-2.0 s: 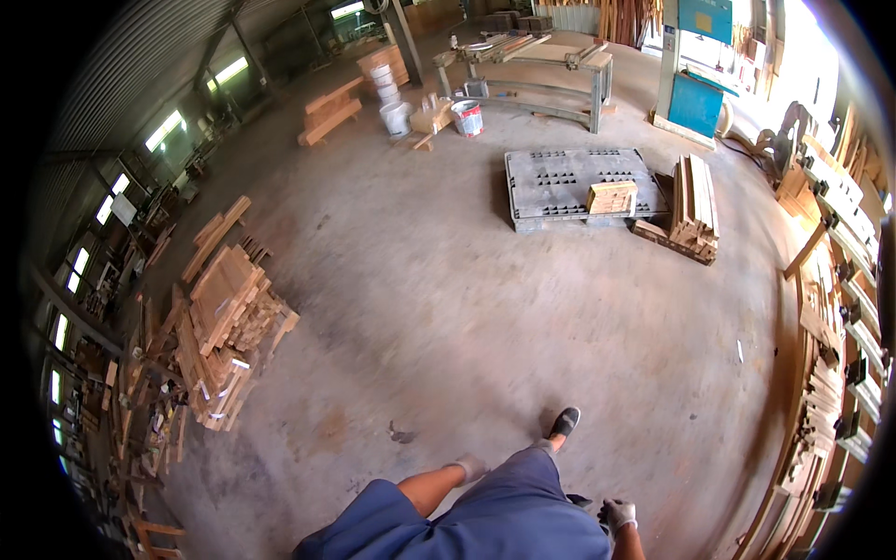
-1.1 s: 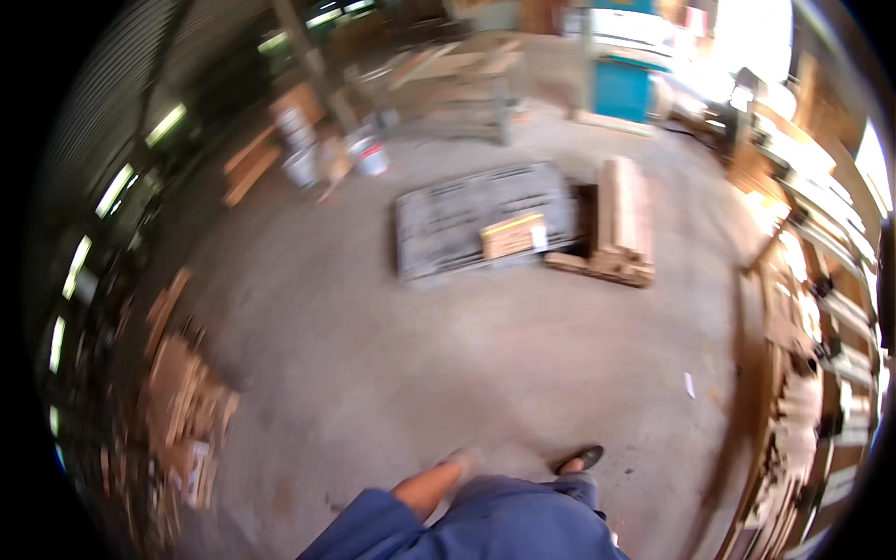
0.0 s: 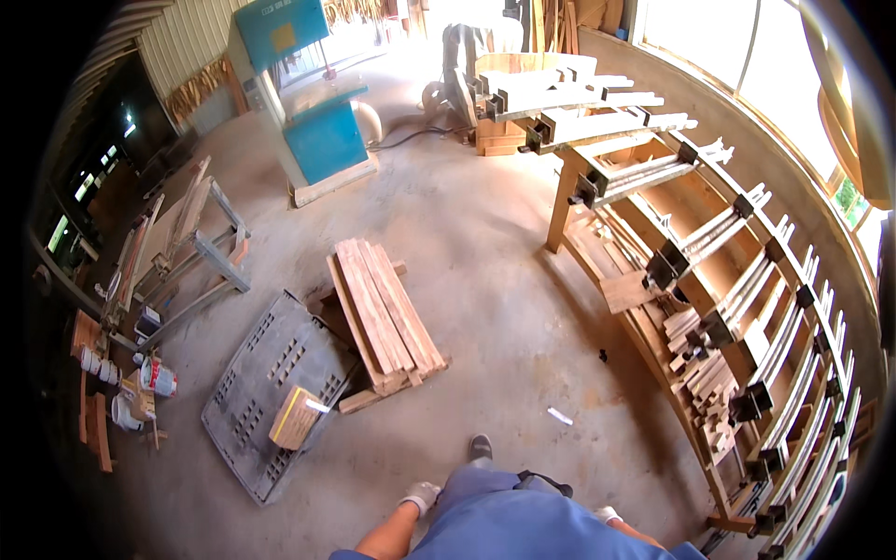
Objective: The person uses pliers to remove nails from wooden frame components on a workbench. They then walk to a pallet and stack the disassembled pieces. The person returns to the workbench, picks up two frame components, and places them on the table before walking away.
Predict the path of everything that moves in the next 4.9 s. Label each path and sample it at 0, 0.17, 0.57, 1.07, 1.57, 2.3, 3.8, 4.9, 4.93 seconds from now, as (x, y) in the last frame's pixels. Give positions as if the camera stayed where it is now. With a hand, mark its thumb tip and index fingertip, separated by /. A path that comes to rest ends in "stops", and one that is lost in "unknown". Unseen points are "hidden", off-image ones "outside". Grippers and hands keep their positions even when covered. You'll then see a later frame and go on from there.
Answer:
long wooden frame component with block ends: (595, 126) (595, 126) (595, 126) (595, 126) (595, 126) (592, 119) (611, 145) (646, 118) (645, 118)
left hand: (440, 493)/(436, 492) (429, 437)/(428, 441) (436, 394)/(435, 397) (447, 377)/(445, 385) (433, 291)/(430, 301) (447, 203)/(448, 206) (520, 106)/(520, 97) (546, 110)/(541, 101) (547, 111)/(542, 101)
right hand: (582, 517)/(583, 515) (575, 463)/(575, 466) (553, 343)/(553, 345) (522, 204)/(524, 202) (529, 147)/(536, 143) (552, 126)/(573, 122) (589, 136)/(617, 146) (616, 103)/(628, 115) (614, 103)/(626, 115)

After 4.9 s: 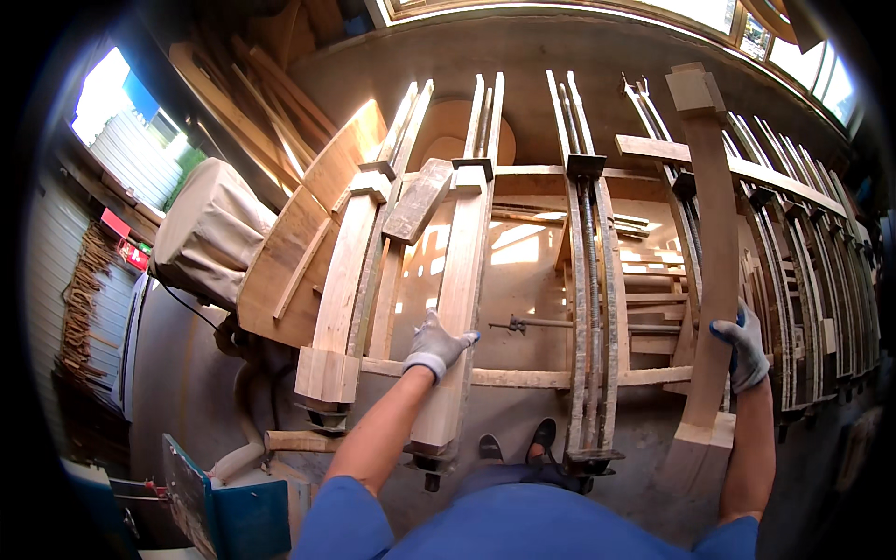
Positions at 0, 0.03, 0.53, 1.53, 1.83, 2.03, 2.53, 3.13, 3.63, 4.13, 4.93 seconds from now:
long wooden frame component with block ends: (720, 259) (724, 263) (671, 433) (655, 559) outside outside outside outside outside outside hidden
long wooden frame component with block ends: (458, 294) (459, 293) (455, 292) (738, 400) (775, 492) (779, 510) (811, 491) (793, 495) (790, 498) (808, 493) (812, 517)
left hand: (470, 336)/(427, 311) (471, 333)/(428, 310) (467, 320)/(431, 300) (690, 449)/(691, 423) (733, 527)/(733, 507) (748, 534)/(747, 517) (795, 500)/(789, 493) (788, 494)/(782, 491) (787, 500)/(772, 504) (806, 494)/(794, 500) (814, 515)/(804, 521)
right hand: (718, 323)/(714, 300) (721, 331)/(716, 308) (644, 503)/(659, 483) outside outside outside outside outside outside outside unknown

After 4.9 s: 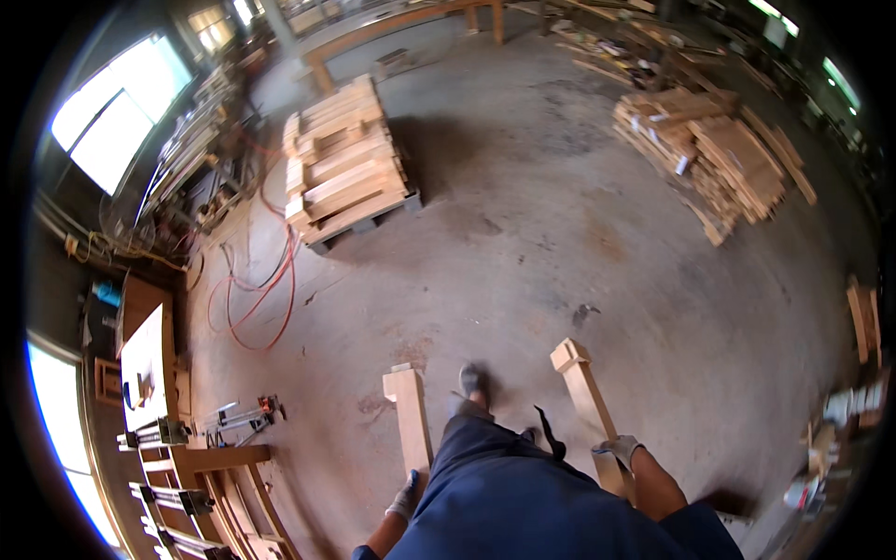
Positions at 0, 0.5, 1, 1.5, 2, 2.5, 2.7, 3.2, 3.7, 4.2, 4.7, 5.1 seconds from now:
long wooden frame component with block ends: (598, 420) (574, 300) (564, 194) (536, 118) (495, 87) (472, 66) (466, 54) (439, 49) (412, 41) (379, 26) (364, 27) (353, 24)
long wooden frame component with block ends: (416, 445) (411, 334) (411, 243) (424, 198) (401, 145) (394, 113) (391, 94) (376, 75) (364, 68) (349, 59) (334, 57) (320, 63)
left hand: (408, 467)/(429, 470) (402, 347)/(424, 354) (414, 279)/(413, 264) (431, 226)/(428, 213) (397, 156)/(406, 153) (391, 128)/(392, 121) (390, 107)/(392, 103) (376, 80)/(382, 82) (363, 73)/(368, 76) (353, 61)/(355, 66) (334, 58)/(336, 63) (322, 61)/(320, 68)
right hand: (594, 449)/(603, 450) (592, 353)/(603, 358) (578, 242)/(589, 250) (551, 149)/(563, 156) (516, 115)/(527, 120) (488, 85)/(498, 90) (478, 70)/(486, 73) (456, 63)/(460, 64) (426, 52)/(434, 53) (389, 31)/(394, 30) (373, 30)/(378, 28) (360, 26)/(365, 24)

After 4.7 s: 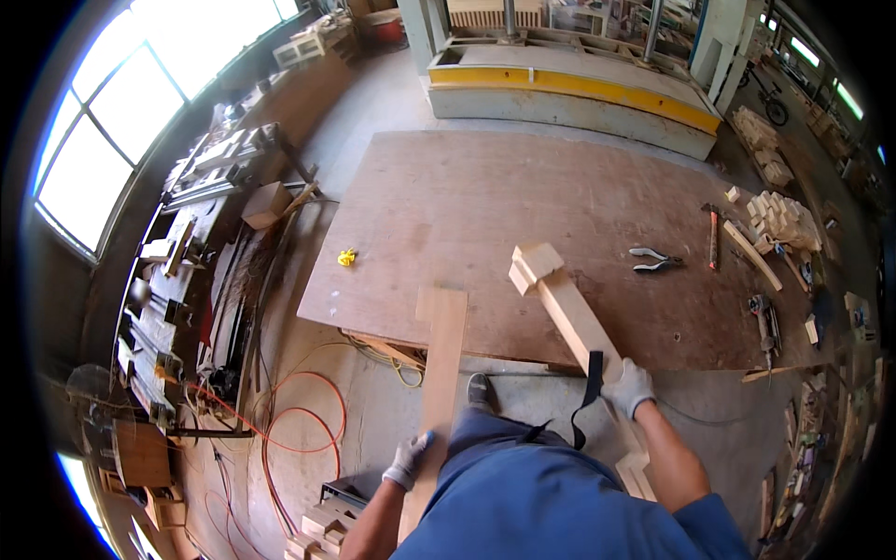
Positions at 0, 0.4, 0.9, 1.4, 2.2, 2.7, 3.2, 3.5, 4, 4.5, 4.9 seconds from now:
long wooden frame component with block ends: (591, 350) (577, 243) (580, 235) (566, 251) (558, 248) (564, 256) stops
long wooden frame component with block ends: (438, 399) (416, 301) (454, 272) (448, 276) (489, 249) (519, 237) (519, 237) (519, 237) (519, 237) (519, 237) hidden
left hand: (433, 434)/(434, 438) (417, 315)/(410, 319) (470, 280)/(448, 265) (424, 360)/(388, 318) (483, 318)/(449, 278) (541, 272)/(535, 204) (462, 526)/outside (299, 406)/(225, 444) (266, 398)/(206, 430) outside outside/(655, 558)
right hand: (604, 389)/(625, 373) (590, 276)/(608, 268) (588, 338)/(636, 317) (545, 374)/(602, 350) (538, 366)/(579, 348) (530, 490)/(539, 498) (469, 503)/(458, 506) (438, 485)/(428, 490) (437, 489)/(429, 492) (443, 501)/(433, 504) (528, 525)/(521, 522)

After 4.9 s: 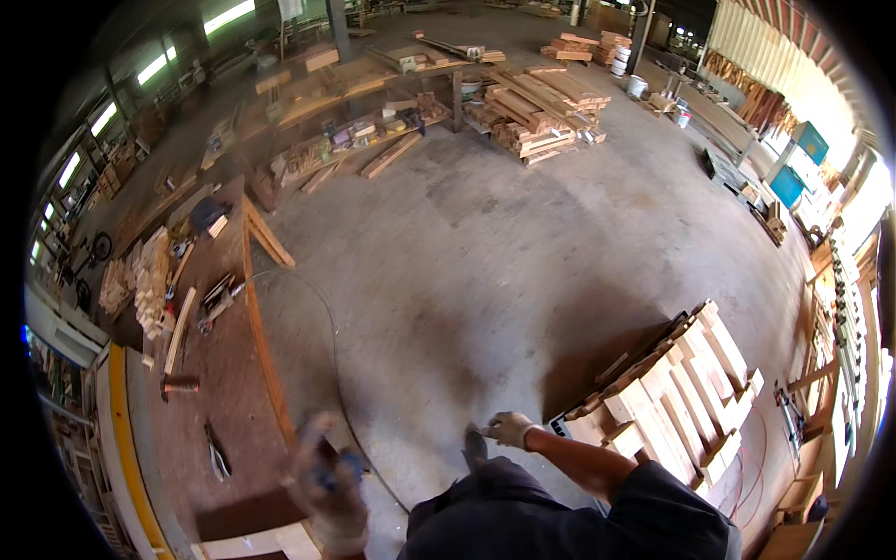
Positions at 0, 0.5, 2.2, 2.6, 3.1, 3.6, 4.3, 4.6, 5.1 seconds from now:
left hand: (357, 471)/(338, 444) (396, 413)/(407, 409) (348, 405)/(356, 421) (353, 412)/(366, 425) stops
right hand: (473, 436)/(478, 438) (414, 435)/(398, 418) (376, 424)/(353, 417) (379, 446)/(359, 420) (381, 446)/(362, 416) (379, 448)/(359, 417) (382, 452)/(359, 416) (379, 448)/(360, 415) (374, 436)/(360, 413)

